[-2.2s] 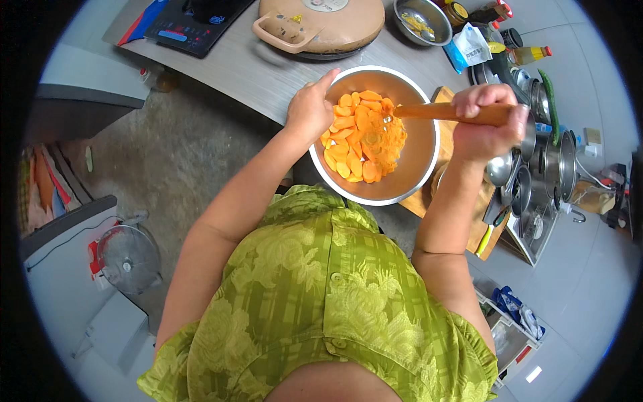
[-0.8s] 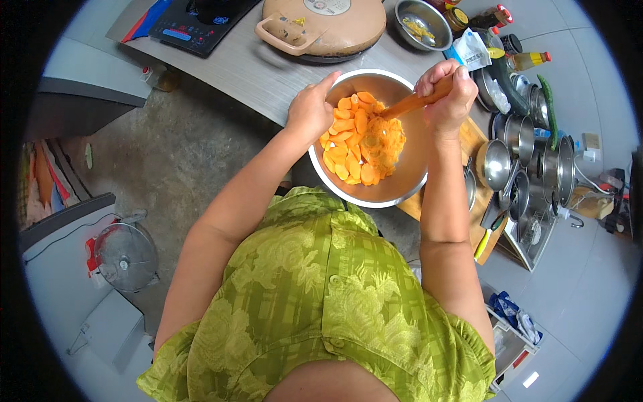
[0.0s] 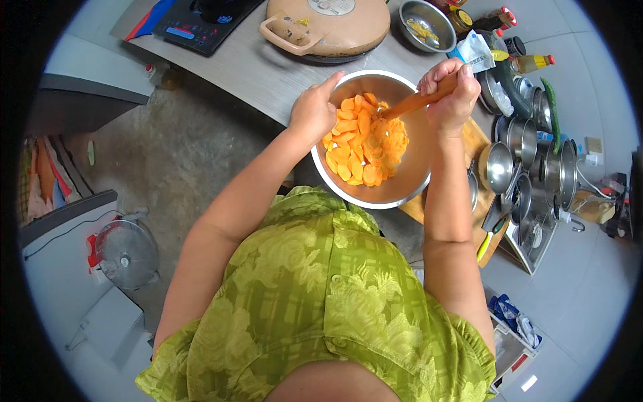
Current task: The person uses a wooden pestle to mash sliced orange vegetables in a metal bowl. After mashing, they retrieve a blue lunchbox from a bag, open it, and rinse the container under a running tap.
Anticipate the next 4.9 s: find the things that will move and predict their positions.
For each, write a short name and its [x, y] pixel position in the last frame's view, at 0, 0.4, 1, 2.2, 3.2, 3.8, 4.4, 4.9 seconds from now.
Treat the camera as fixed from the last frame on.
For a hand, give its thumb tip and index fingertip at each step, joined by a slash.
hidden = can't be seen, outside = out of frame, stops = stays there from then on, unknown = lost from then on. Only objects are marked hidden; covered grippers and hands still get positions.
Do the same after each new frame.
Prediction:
wooden pestle: [420, 99] [423, 102] [445, 117] [426, 113] [452, 113] [421, 126] [444, 125] [440, 142]
right hand: [470, 72]/[442, 79] [479, 81]/[450, 84] [510, 106]/[474, 104] [486, 102]/[452, 101] [519, 105]/[479, 101] [484, 109]/[448, 111] [502, 122]/[464, 115] [499, 126]/[460, 124]

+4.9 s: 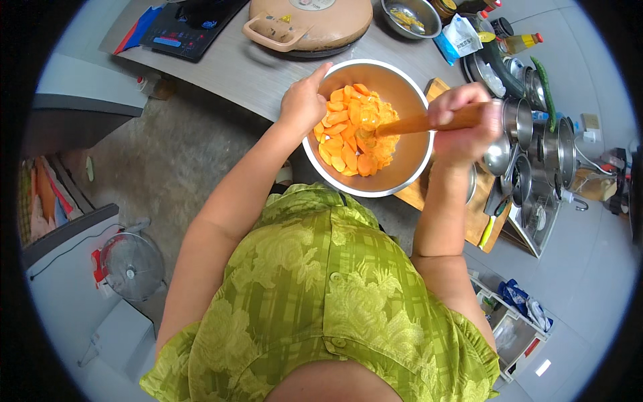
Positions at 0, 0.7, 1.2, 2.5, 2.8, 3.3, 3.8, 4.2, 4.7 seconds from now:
wooden pestle: [430, 122] [436, 128] [414, 120] [442, 96] [435, 99] [445, 103] [419, 105] [427, 121] [426, 112]
right hand: [489, 100]/[450, 102] [496, 127]/[460, 119] [490, 110]/[448, 106] [460, 68]/[462, 84] [447, 71]/[449, 85] [448, 78]/[450, 92] [423, 75]/[428, 88] [443, 99]/[444, 112] [435, 89]/[440, 102]

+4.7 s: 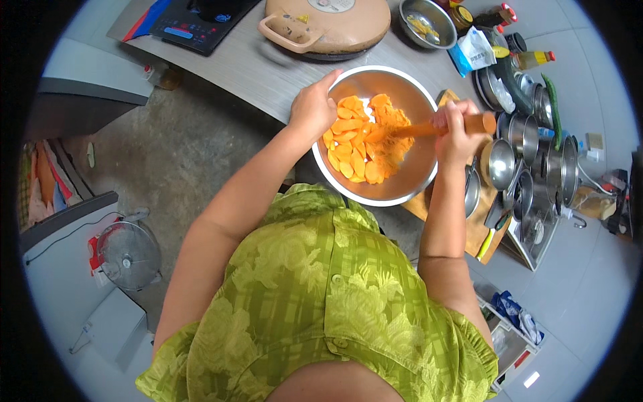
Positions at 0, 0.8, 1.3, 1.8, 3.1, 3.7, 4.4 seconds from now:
wooden pestle: [437, 128] [447, 109] [413, 105] [416, 98] [408, 87] [439, 91] [426, 99]
right hand: [447, 106]/[451, 119] [452, 85]/[454, 98] [426, 79]/[427, 91] [415, 73]/[419, 87] [404, 61]/[410, 75] [440, 64]/[442, 76] [427, 69]/[430, 83]

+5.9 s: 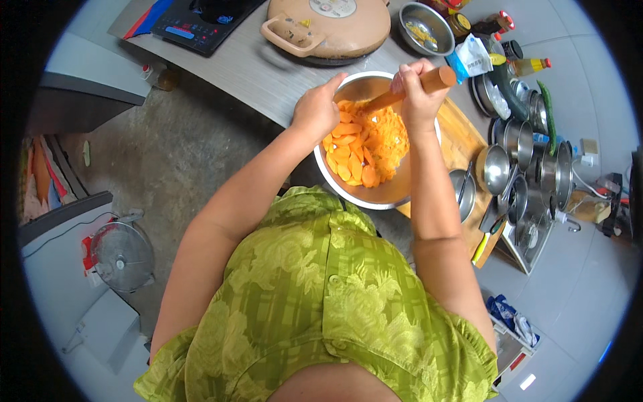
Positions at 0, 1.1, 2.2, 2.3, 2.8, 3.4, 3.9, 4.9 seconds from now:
wooden pestle: [407, 91] [430, 102] [434, 114] [428, 113] [434, 122] [457, 135] [447, 144] [446, 148]
left hand: [331, 104]/[342, 77] [331, 103]/[340, 76] [324, 109]/[334, 80] [325, 109]/[334, 80] [323, 110]/[334, 81] [319, 108]/[327, 78] [321, 110]/[327, 79] [328, 108]/[341, 77]
right hand: [404, 67]/[408, 78] [434, 78]/[436, 87] [439, 91]/[441, 99] [431, 89]/[433, 97] [431, 100]/[435, 109] [462, 113]/[463, 123] [453, 124]/[455, 135] [462, 133]/[458, 142]

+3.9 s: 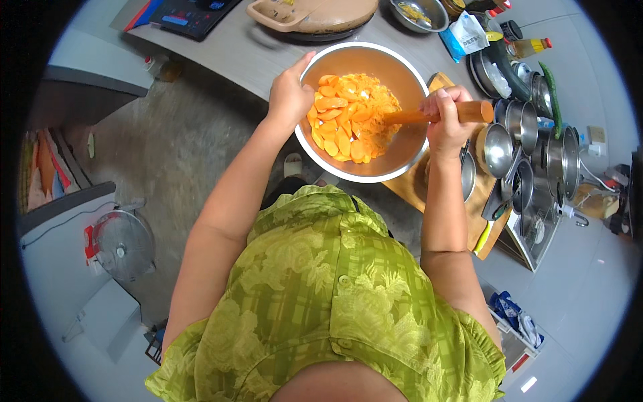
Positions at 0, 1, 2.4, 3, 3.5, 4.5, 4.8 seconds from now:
wooden pestle: [435, 115] [430, 114] [428, 111] [417, 119] [432, 116] [412, 136] [405, 116]
left hand: [305, 88]/[312, 58] [313, 86]/[326, 55] [313, 90]/[317, 63] [313, 91]/[321, 65] stops
right hand: [440, 93]/[443, 105] [446, 97]/[443, 107] [456, 94]/[453, 102] [428, 103]/[429, 117] [453, 103]/[455, 115] [428, 119]/[426, 134] [410, 97]/[413, 111]

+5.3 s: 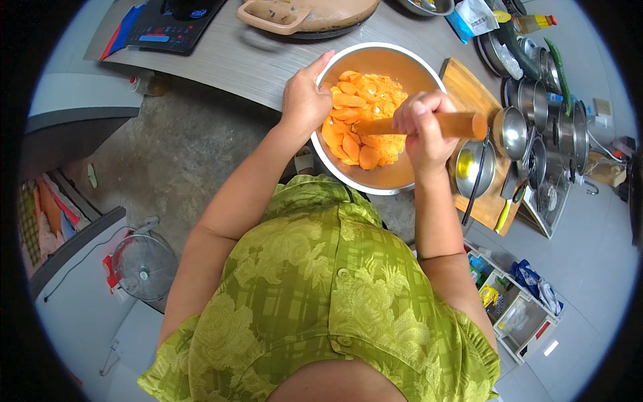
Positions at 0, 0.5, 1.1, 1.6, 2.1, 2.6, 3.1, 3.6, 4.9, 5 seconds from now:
wooden pestle: [417, 126] [419, 127] [459, 122] [437, 121] [459, 115] [429, 129] [456, 128] [443, 128] [486, 147] [457, 145]
left hand: [320, 89]/[329, 56] [322, 89]/[330, 56] [323, 86]/[331, 55] [322, 87]/[333, 57] [322, 83]/[333, 51] [323, 88]/[335, 56] [324, 83]/[337, 51] [327, 84]/[333, 51] [314, 104]/[309, 74] [315, 101]/[312, 71]
right hand: [416, 105]/[420, 117] [413, 105]/[419, 118] [477, 104]/[475, 118] [455, 102]/[454, 114] [486, 100]/[476, 115] [450, 106]/[448, 122] [485, 114]/[482, 124] [458, 105]/[458, 118] [577, 198]/[519, 152] [521, 152]/[472, 135]

